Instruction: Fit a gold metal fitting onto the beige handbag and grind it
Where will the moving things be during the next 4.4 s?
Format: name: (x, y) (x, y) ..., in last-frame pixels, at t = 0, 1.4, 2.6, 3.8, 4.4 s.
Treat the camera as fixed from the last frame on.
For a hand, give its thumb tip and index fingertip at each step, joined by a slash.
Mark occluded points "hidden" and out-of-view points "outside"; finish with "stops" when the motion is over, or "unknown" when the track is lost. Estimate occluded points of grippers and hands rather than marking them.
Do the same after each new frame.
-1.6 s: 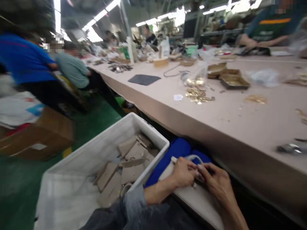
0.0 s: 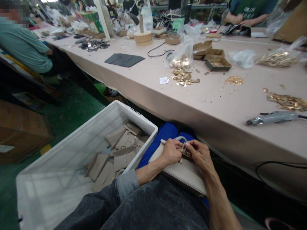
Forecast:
beige handbag: (181, 171) (168, 150) (177, 155) (182, 167) (180, 167)
gold metal fitting: hidden hidden hidden (186, 136) (184, 146)
left hand: (185, 152)/(187, 151) (181, 149)/(179, 144) (180, 148)/(178, 143) (183, 146)/(186, 149) (185, 147)/(190, 149)
right hand: (185, 143)/(186, 147) (185, 87)/(187, 89) (188, 91)/(187, 92) (186, 135)/(187, 134) (185, 141)/(185, 141)

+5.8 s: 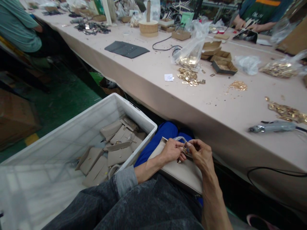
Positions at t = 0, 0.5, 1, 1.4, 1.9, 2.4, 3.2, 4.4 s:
right hand: (187, 143)/(188, 144) (188, 143)/(188, 145) (189, 144)/(190, 147) (187, 143)/(188, 146) (189, 143)/(187, 140) (189, 148)/(186, 141) stops

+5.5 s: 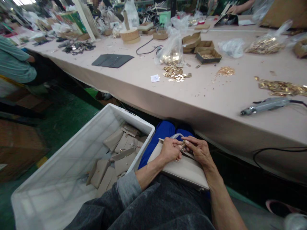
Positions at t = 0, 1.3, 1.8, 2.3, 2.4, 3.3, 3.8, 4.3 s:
beige handbag: (183, 168) (180, 151) (181, 153) (179, 151) stops
gold metal fitting: (183, 146) (183, 139) stops
grey corded rotary tool: (266, 105) (263, 103) (273, 106) (249, 85) (248, 82) (244, 83) (246, 85) hidden
left hand: (182, 147)/(187, 148) (186, 142)/(182, 144) (185, 144)/(182, 144) (184, 143)/(178, 141) (183, 142)/(177, 141) unknown
right hand: (185, 142)/(182, 139) (253, 101)/(275, 103) (275, 93)/(278, 94) (260, 70)/(255, 79) (254, 72)/(252, 80) (251, 73)/(250, 80) (253, 74)/(252, 82) unknown

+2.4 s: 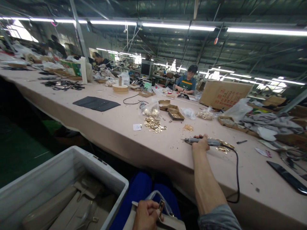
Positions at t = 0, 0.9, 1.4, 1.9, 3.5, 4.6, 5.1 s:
beige handbag: (160, 223) (161, 221) (161, 221) (162, 221) outside hidden outside
gold metal fitting: (162, 204) (162, 204) (162, 203) (162, 204) (163, 207) hidden (165, 213)
grey corded rotary tool: (203, 141) (202, 141) (203, 143) hidden (190, 200) hidden (201, 203)

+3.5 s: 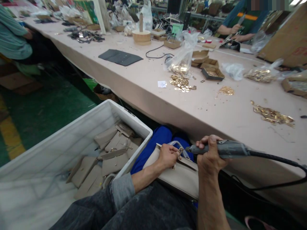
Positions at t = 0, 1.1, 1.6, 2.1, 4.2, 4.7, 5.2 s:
beige handbag: (177, 174) hidden (180, 167) (181, 164) (181, 160) (181, 160) (178, 168)
grey corded rotary tool: (220, 149) hidden (217, 151) (277, 123) hidden (241, 105) (256, 112)

